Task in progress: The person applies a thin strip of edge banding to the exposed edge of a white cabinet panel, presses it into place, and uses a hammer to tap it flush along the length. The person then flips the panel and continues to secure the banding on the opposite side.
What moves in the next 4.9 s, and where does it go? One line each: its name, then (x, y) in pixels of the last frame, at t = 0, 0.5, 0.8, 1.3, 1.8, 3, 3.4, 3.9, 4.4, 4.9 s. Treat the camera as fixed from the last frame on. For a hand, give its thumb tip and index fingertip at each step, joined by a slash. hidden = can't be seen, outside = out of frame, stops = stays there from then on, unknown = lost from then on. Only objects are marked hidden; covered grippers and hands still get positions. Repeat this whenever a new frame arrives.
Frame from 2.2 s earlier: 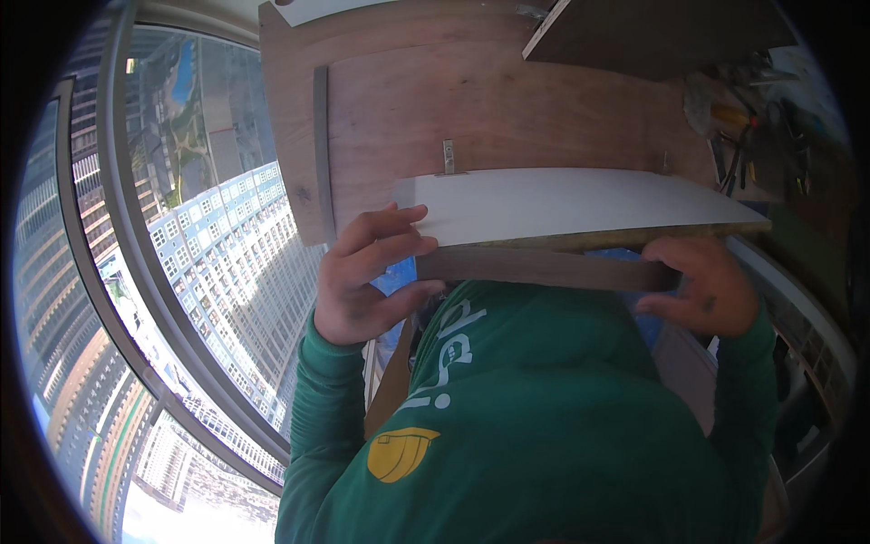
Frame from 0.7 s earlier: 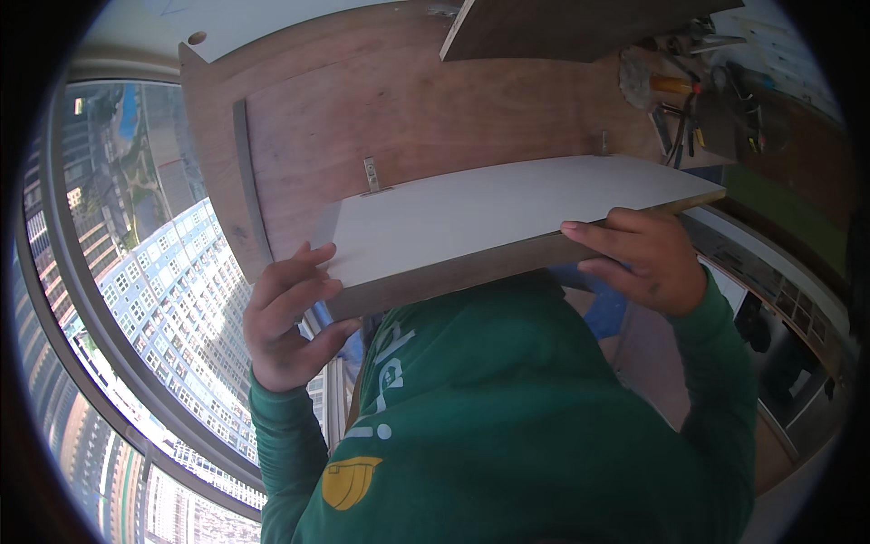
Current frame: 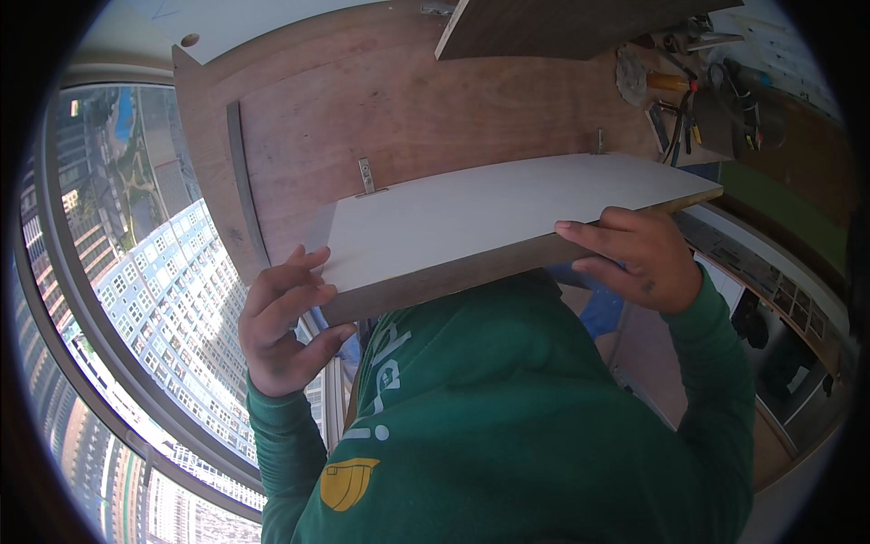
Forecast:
brown wood-grain edge banding strip: (462, 273) (459, 271) (452, 271) (451, 260) (467, 244) (500, 245) (546, 244) (561, 246) (558, 240) (557, 240)
white cabinet panel with hinges: (489, 211) (484, 210) (473, 213) (460, 209) (460, 205) (513, 198) (534, 197) (541, 195) (550, 188) (548, 188)
left hand: (356, 334)/(331, 291) (350, 329)/(329, 288) (345, 330)/(325, 274) (349, 323)/(323, 271) (363, 299)/(337, 298) (401, 316)/(366, 301) (486, 282)/(504, 236) (475, 282)/(483, 244) (469, 280)/(477, 240) (471, 280)/(476, 242)
right hand: (583, 269)/(561, 225) (586, 264)/(564, 219) (592, 262)/(570, 215) (597, 251)/(576, 203) (610, 240)/(582, 194) (598, 258)/(576, 210) (595, 276)/(589, 225) (630, 238)/(649, 238) (618, 224)/(637, 231) (615, 221)/(629, 227)

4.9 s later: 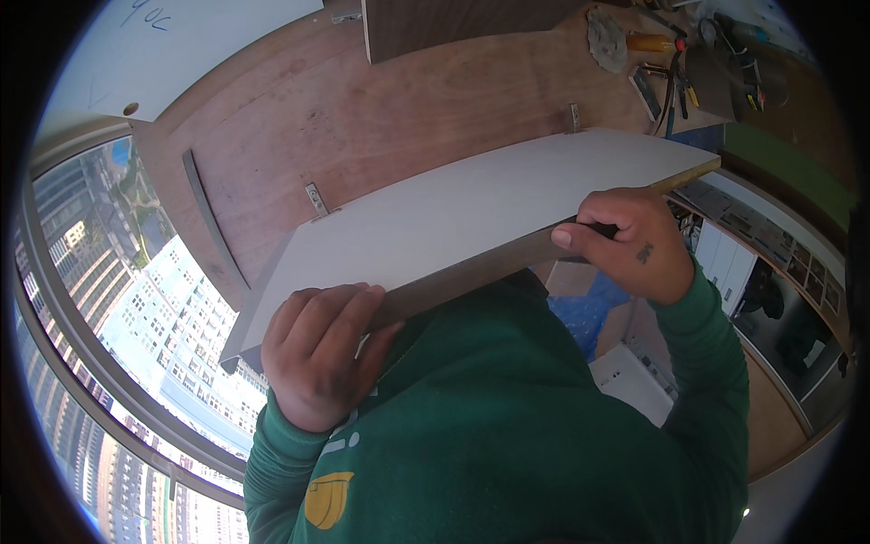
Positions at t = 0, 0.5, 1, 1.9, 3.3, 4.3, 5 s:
brown wood-grain edge banding strip: (476, 272) (478, 272) (546, 239) (569, 247) (571, 238) (567, 236) (597, 218)
white cabinet panel with hinges: (462, 211) (465, 211) (470, 190) (517, 194) (538, 194) (534, 188) (534, 170)
left hand: (385, 323)/(372, 292) (387, 325)/(374, 292) (522, 287)/(535, 232) (499, 279)/(509, 245) (490, 280)/(499, 253) (488, 283)/(489, 248) (576, 237)/(587, 207)
right hand: (557, 237)/(582, 238) (557, 233)/(583, 239) (562, 233)/(581, 234) (673, 242)/(694, 240) (641, 209)/(664, 217) (639, 205)/(664, 214) (641, 198)/(667, 205)

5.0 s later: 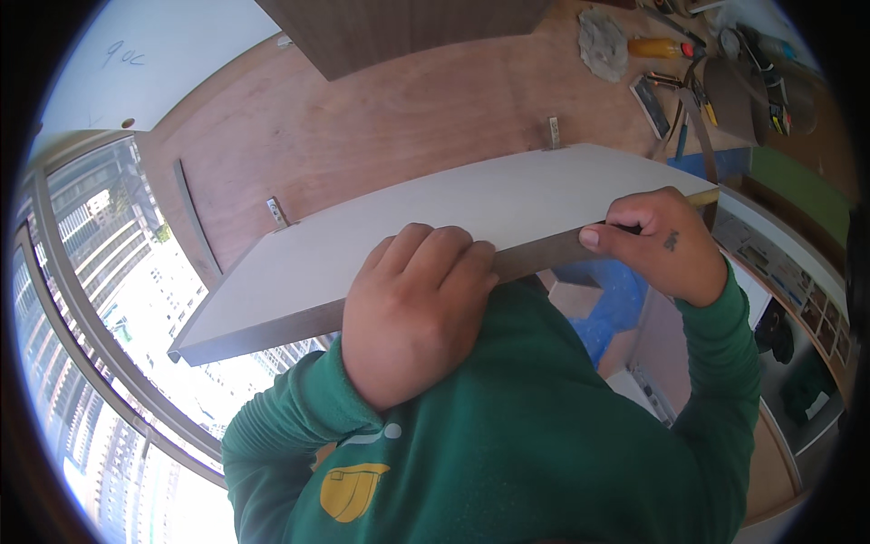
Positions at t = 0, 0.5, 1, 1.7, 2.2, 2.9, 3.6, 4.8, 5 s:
brown wood-grain edge banding strip: (514, 261) (543, 247) (445, 271) (563, 232) (567, 240) (564, 241) (559, 237) (623, 215) (627, 190)
white cabinet panel with hinges: (435, 204) (419, 216) (411, 234) (469, 198) (495, 202) (500, 197) (502, 189) (473, 219) (465, 230)
left hand: (477, 284)/(486, 251) (510, 277)/(518, 235) (382, 310)/(341, 276) (538, 261)/(549, 217) (525, 267)/(539, 225) (516, 270)/(529, 227) (514, 264)/(526, 222) (603, 220)/(611, 209) (611, 209)/(616, 186)
right hand: (588, 237)/(628, 246) (589, 233)/(614, 240) (596, 225)/(624, 235) (593, 232)/(626, 236) (665, 231)/(687, 237) (649, 215)/(671, 220) (648, 208)/(674, 217) (698, 222)/(711, 209) (725, 207)/(732, 200)

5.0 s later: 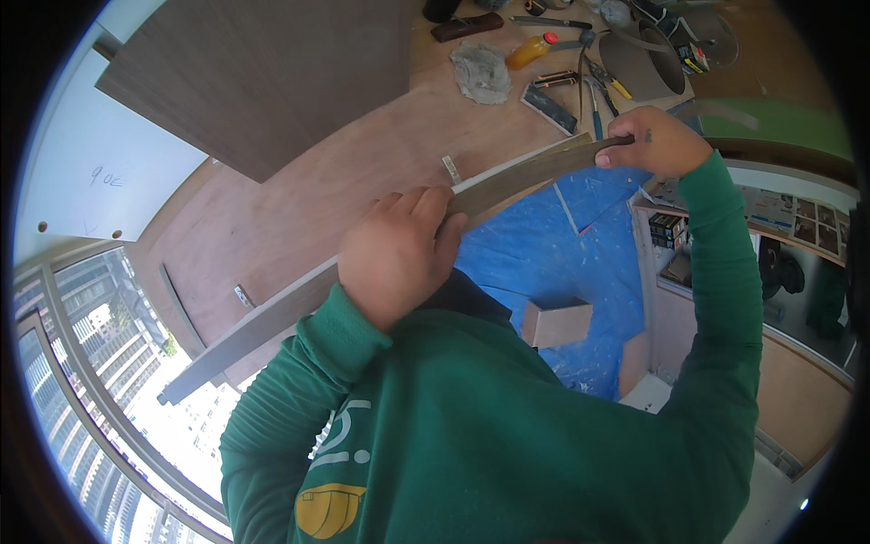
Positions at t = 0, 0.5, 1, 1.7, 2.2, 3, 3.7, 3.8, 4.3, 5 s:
brown wood-grain edge banding strip: (476, 199) (494, 220) (499, 232) (505, 224) (510, 227) (520, 226) (518, 225) (518, 225) (546, 203) (578, 182)
white cabinet panel with hinges: (326, 275) (418, 216) (427, 216) (431, 206) (430, 210) (453, 202) (452, 201) (451, 201) (436, 195) (452, 191)
left hand: (452, 221)/(446, 201) (473, 254)/(460, 221) (477, 262)/(458, 231) (492, 249)/(482, 217) (492, 254)/(486, 222) (492, 262)/(481, 227) (491, 262)/(480, 225) (491, 258)/(480, 224) (527, 206)/(527, 196) (562, 193)/(565, 175)
right hand: (603, 167)/(618, 156) (611, 181)/(627, 169) (601, 184)/(625, 177) (596, 179)/(621, 177) (596, 184)/(620, 179) (589, 187)/(609, 187) (588, 186)/(614, 183) (589, 186)/(613, 183) (587, 185)/(612, 181) (598, 178)/(605, 174)

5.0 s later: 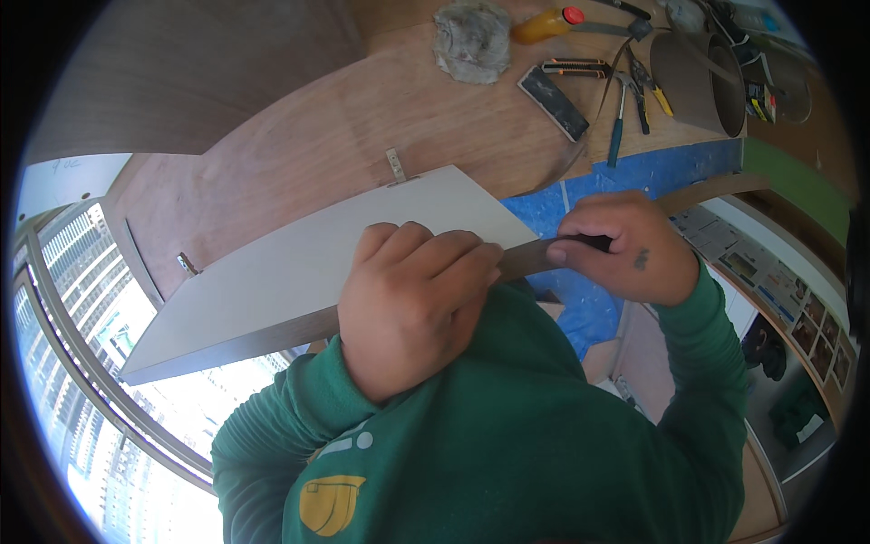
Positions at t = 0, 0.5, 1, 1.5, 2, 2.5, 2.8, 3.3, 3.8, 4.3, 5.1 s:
brown wood-grain edge banding strip: (517, 261) (513, 262) (541, 250) (560, 225) (534, 213) (525, 214) (523, 216) (530, 220) (429, 223) (356, 239) (309, 295)
white cabinet panel with hinges: (319, 252) (324, 245) (333, 261) (356, 300) (344, 338) (312, 308) (320, 314) (312, 299) (335, 266) (285, 296) (281, 288)
left hand: (480, 277)/(490, 256) (478, 274)/(484, 255) (520, 258)/(529, 242) (512, 240)/(517, 222) (492, 234)/(491, 208) (494, 229)/(489, 207) (496, 228)/(492, 205) (508, 230)/(502, 200) (306, 276)/(273, 229) (185, 313)/(153, 281) (230, 306)/(187, 269)
right hand: (557, 256)/(572, 250) (551, 250)/(572, 251) (549, 247)/(571, 245) (672, 189)/(662, 166) (617, 233)/(607, 224) (463, 240)/(464, 166) (467, 251)/(475, 184) (449, 209)/(445, 177) (467, 210)/(456, 179) (477, 203)/(465, 175) (490, 186)/(476, 165)

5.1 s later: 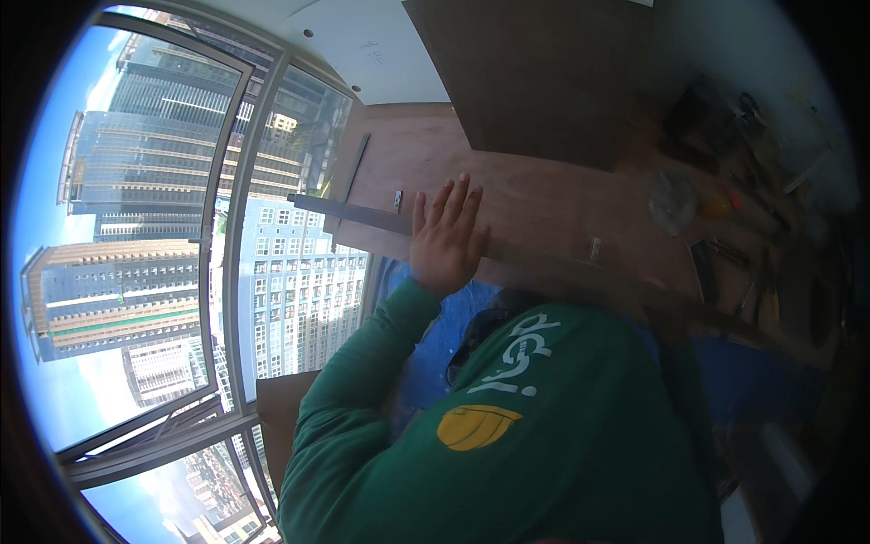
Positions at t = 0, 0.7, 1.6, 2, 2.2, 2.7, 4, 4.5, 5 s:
brown wood-grain edge banding strip: (530, 261) (502, 248) (507, 248) (564, 277) (577, 276) (626, 281) (604, 279) stops
white cabinet panel with hinges: (496, 256) (447, 237) (453, 238) (516, 256) (530, 254) (559, 261) stops
left hand: (480, 227)/(473, 187) (308, 187)/(294, 176) (423, 228)/(402, 196) (363, 219)/(358, 208) (390, 216)/(388, 210) (550, 263)/(554, 243) (558, 280)/(556, 249) stops
right hand: (644, 295)/(641, 279) (649, 295)/(647, 280) (648, 296)/(649, 279) (633, 302)/(636, 278) (632, 299)/(633, 278) (625, 293)/(630, 274) (715, 328)/(721, 336) (723, 309)/(722, 317) (733, 317)/(728, 319)

